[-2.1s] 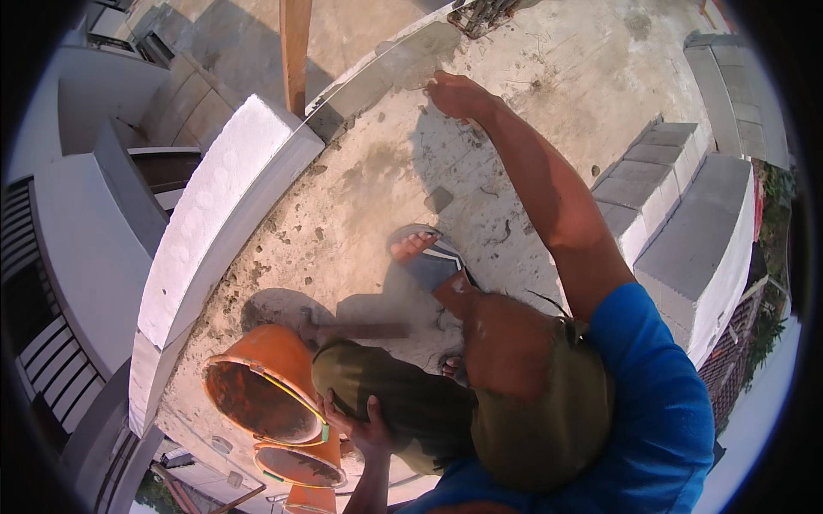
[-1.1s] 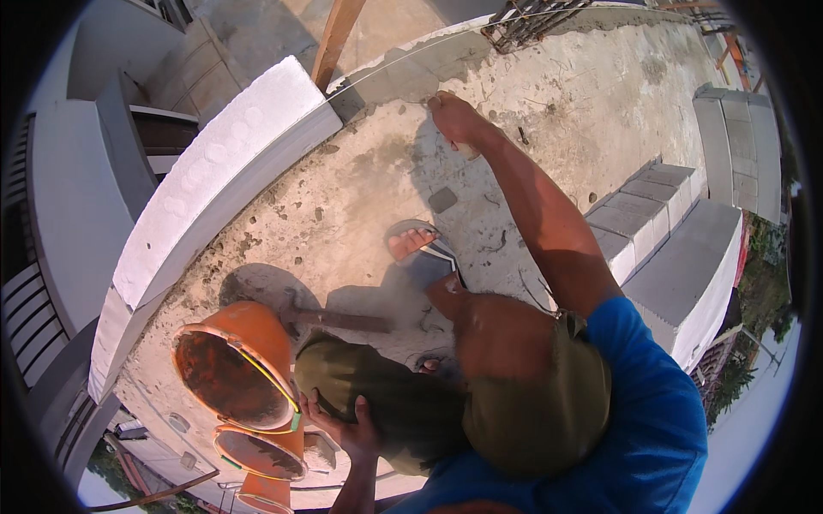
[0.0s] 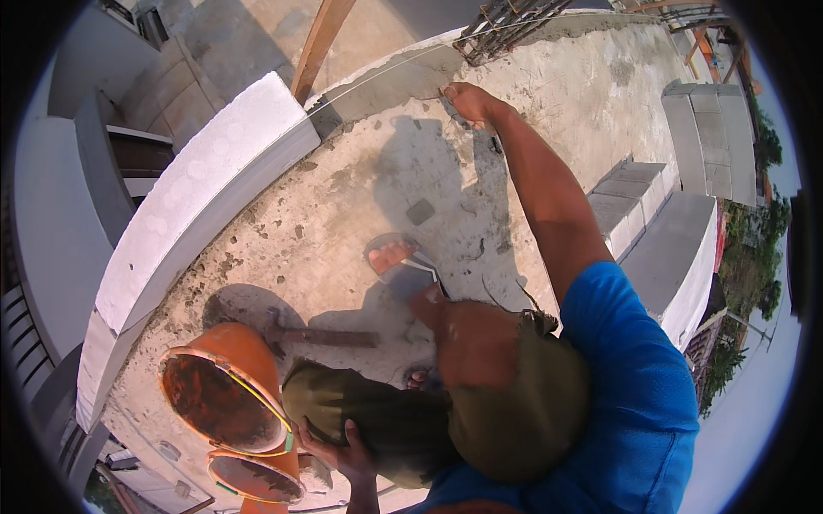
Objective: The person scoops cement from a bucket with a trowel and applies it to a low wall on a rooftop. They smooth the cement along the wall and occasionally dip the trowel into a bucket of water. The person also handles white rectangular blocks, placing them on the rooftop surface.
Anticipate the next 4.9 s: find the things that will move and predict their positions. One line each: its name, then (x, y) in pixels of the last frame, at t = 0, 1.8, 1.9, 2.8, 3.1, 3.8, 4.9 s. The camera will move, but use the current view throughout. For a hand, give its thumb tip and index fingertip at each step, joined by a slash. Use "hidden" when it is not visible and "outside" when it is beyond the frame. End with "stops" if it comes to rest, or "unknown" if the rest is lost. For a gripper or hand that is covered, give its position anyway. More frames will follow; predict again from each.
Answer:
steel trowel with wooden handle: (441, 86) (403, 120) (410, 113) (491, 93) (493, 122) (462, 83) (365, 113)
left hand: (348, 423)/(301, 422) (354, 421)/(306, 413) (353, 420)/(305, 412) (347, 409)/(299, 400) (354, 411)/(307, 404) (356, 422)/(309, 414) (346, 416)/(297, 408)
right hand: (443, 90)/(445, 105) (420, 132)/(423, 121) (428, 125)/(431, 115) (500, 99)/(507, 111) (507, 124)/(506, 138) (460, 86)/(455, 106) (377, 133)/(376, 135)

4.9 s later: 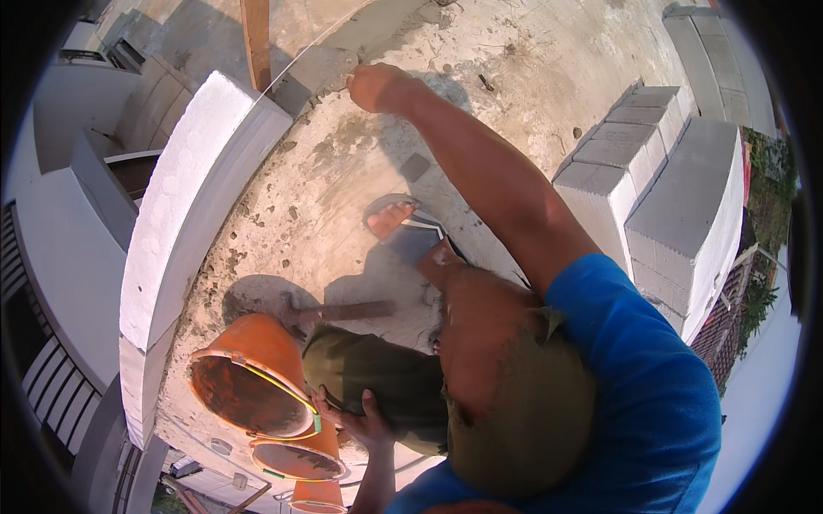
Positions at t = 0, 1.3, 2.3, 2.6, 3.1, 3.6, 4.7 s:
steel trowel with wooden handle: (342, 76) (313, 93) (416, 56) (378, 164) (243, 338) (234, 367) (234, 367)
claw hammer with wooden handle: (334, 312) (334, 312) (334, 312) (334, 312) (334, 312) (334, 312) (377, 199)
left hand: (368, 391)/(320, 387) (362, 395)/(314, 391) (377, 395)/(329, 389) (393, 406)/(342, 404) (405, 405)/(357, 409) (401, 414)/(362, 416) (236, 302)/(215, 291)
right hand: (358, 93)/(360, 96) (341, 121)/(339, 116) (419, 61)/(421, 79) (390, 190)/(396, 178) (277, 342)/(245, 349) (236, 379)/(220, 389) (418, 209)/(398, 190)

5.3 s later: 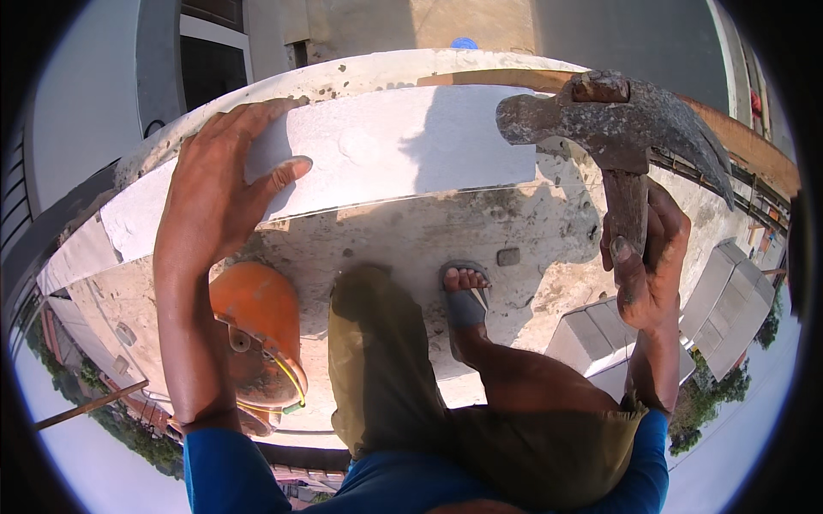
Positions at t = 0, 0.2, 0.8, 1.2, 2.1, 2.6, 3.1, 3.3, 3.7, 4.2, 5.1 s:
claw hammer with wooden handle: (624, 173) (548, 176) (563, 235) (465, 261) (423, 254) (424, 271) (449, 264) (451, 267) (456, 263) (460, 262) (470, 276)
left hand: (299, 172)/(280, 107) (298, 173)/(280, 107) (313, 164)/(292, 104) (247, 203)/(166, 172) (165, 256)/(146, 264) (171, 244)/(181, 245) (185, 228)/(195, 229) (182, 236)/(199, 228) (185, 227)/(201, 224) (261, 239)/(261, 234) (395, 288)/(375, 263)
right hand: (608, 247)/(625, 190) (580, 239)/(582, 188) (554, 270)/(555, 231) (494, 274)/(486, 253) (466, 277)/(446, 245) (460, 284)/(449, 258) (475, 282)/(469, 256) (475, 286)/(472, 261) (471, 283)/(469, 256) (465, 281)/(470, 253) (487, 263)/(495, 246)

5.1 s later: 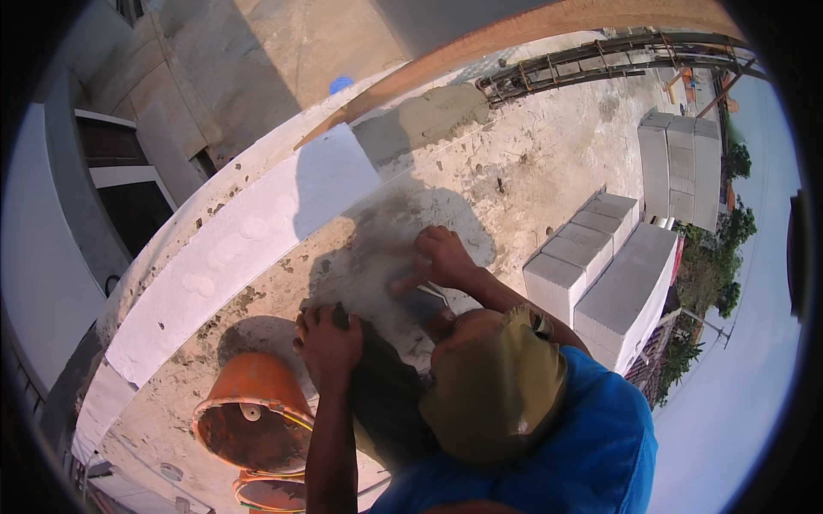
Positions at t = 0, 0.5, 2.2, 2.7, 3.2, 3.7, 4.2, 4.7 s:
steel trowel with wooden handle: (251, 412) (251, 412) (251, 412) (251, 412) (251, 412) (251, 412) (251, 412) (278, 368)
claw hammer with wooden handle: (406, 279) (388, 253) stops
orange mortar bucket with yellow handle: (255, 415) (255, 415) (255, 415) (255, 415) (254, 417) (272, 409) (288, 428) (270, 418)
right hand: (417, 261)/(417, 245) (599, 378)/(584, 312) (535, 304)/(530, 294) (536, 308)/(540, 300) (446, 397)/(436, 383) (466, 383)/(457, 374) (382, 420)/(363, 418) (301, 357)/(285, 341)

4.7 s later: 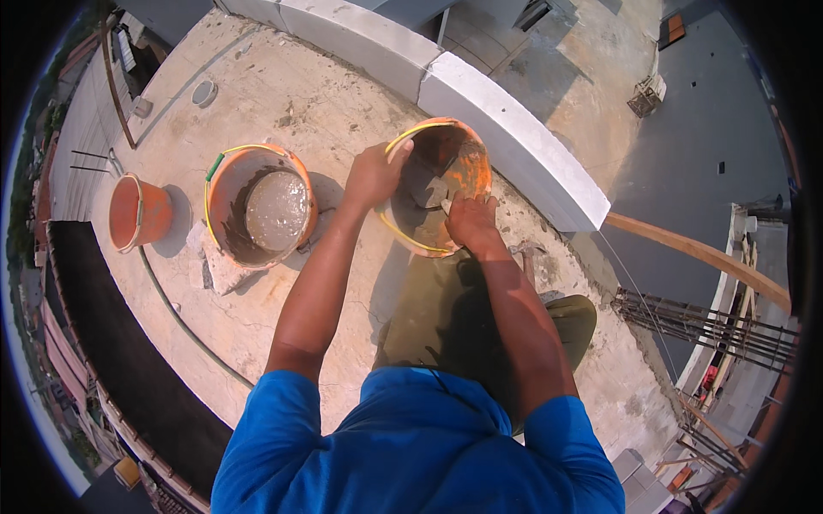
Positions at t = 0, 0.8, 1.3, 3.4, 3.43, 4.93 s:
steel trowel with wooden handle: (442, 200) (433, 227) (460, 212) (580, 279) (587, 286) (466, 231)
orange mortar bucket with yellow handle: (437, 185) (439, 179) (454, 175) (440, 183) (443, 185) (462, 193)
left hand: (410, 144)/(400, 161) (423, 133)/(409, 151) (415, 131)/(400, 148) (393, 124)/(388, 133) (394, 124)/(388, 132) (460, 134)/(432, 138)
right hand: (455, 219)/(463, 205) (451, 260)/(450, 247) (487, 247)/(472, 246) (572, 290)/(568, 286) (576, 295)/(571, 292) (479, 242)/(468, 243)

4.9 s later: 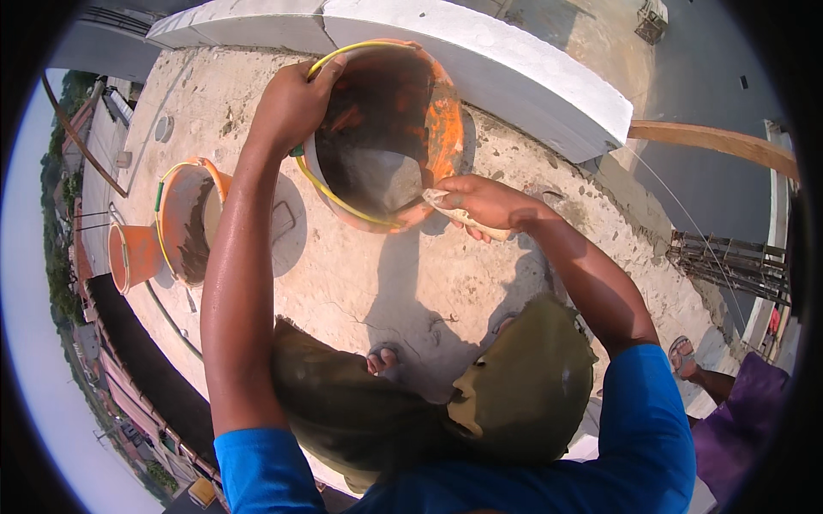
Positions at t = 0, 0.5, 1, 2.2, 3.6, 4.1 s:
steel trowel with wooden handle: (411, 188) (435, 138) (423, 156) (422, 118) (544, 226) (660, 223)
orange mortar bucket with yellow handle: (383, 135) (388, 136) (391, 141) (380, 145) (380, 132) (341, 132)
left hand: (346, 59)/(331, 82) (353, 60)/(335, 81) (378, 59)/(357, 78) (368, 62)/(357, 76) (331, 57)/(326, 73) (277, 69)/(282, 81)
right hand: (442, 199)/(435, 205) (469, 182)/(466, 157) (459, 175)/(450, 158) (455, 143)/(449, 122) (579, 241)/(564, 233) (668, 244)/(670, 230)

